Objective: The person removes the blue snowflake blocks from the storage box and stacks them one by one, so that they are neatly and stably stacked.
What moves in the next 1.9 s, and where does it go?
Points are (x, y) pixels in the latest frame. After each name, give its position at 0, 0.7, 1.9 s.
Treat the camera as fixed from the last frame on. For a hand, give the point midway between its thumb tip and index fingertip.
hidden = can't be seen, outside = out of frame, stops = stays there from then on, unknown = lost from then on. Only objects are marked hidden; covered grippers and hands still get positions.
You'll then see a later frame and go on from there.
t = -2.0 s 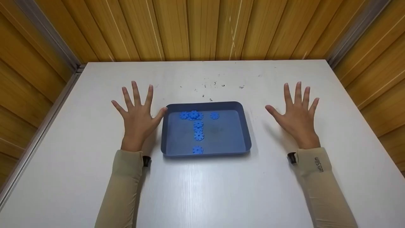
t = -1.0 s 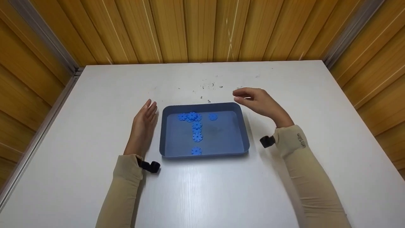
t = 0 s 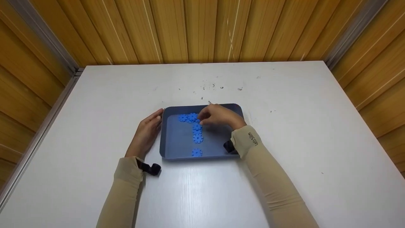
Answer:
blue snowflake block: (197, 127) (197, 127) (209, 122)
right hand: (203, 124) (199, 128) (212, 120)

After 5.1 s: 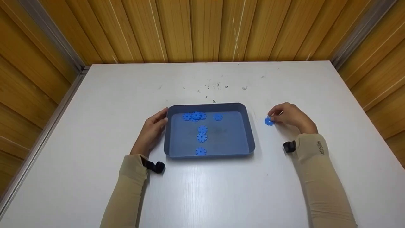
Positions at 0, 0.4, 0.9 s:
right hand: (274, 119) (272, 113) (260, 107)

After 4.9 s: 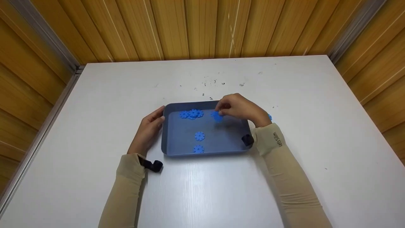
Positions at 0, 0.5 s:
blue snowflake block: (218, 117) (229, 110)
right hand: (221, 115) (234, 108)

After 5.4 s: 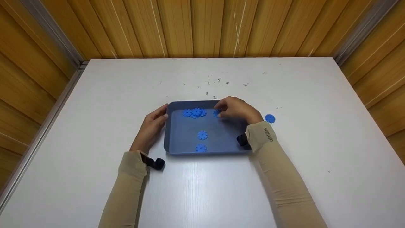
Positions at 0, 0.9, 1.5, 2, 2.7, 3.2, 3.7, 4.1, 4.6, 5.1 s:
blue snowflake block: (217, 113) (214, 119) (217, 119) (224, 112) (242, 108) (256, 111) (265, 114) (268, 116) stops
right hand: (220, 115) (217, 121) (220, 117) (227, 111) (248, 107) (262, 110) (272, 114) (274, 115) (276, 117) (277, 117)

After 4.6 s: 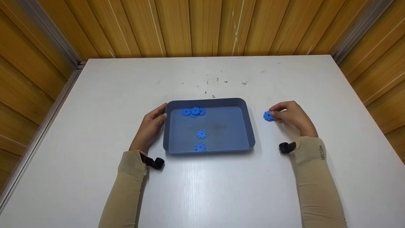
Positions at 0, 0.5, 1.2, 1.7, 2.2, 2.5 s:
right hand: (275, 115) (276, 115) (276, 115) (273, 107) (254, 105) (239, 108)

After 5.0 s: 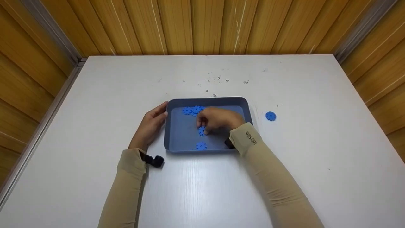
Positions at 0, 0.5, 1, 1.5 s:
blue snowflake block: (202, 131) (205, 128) (210, 121) hidden
right hand: (206, 134) (209, 128) (213, 120) unknown

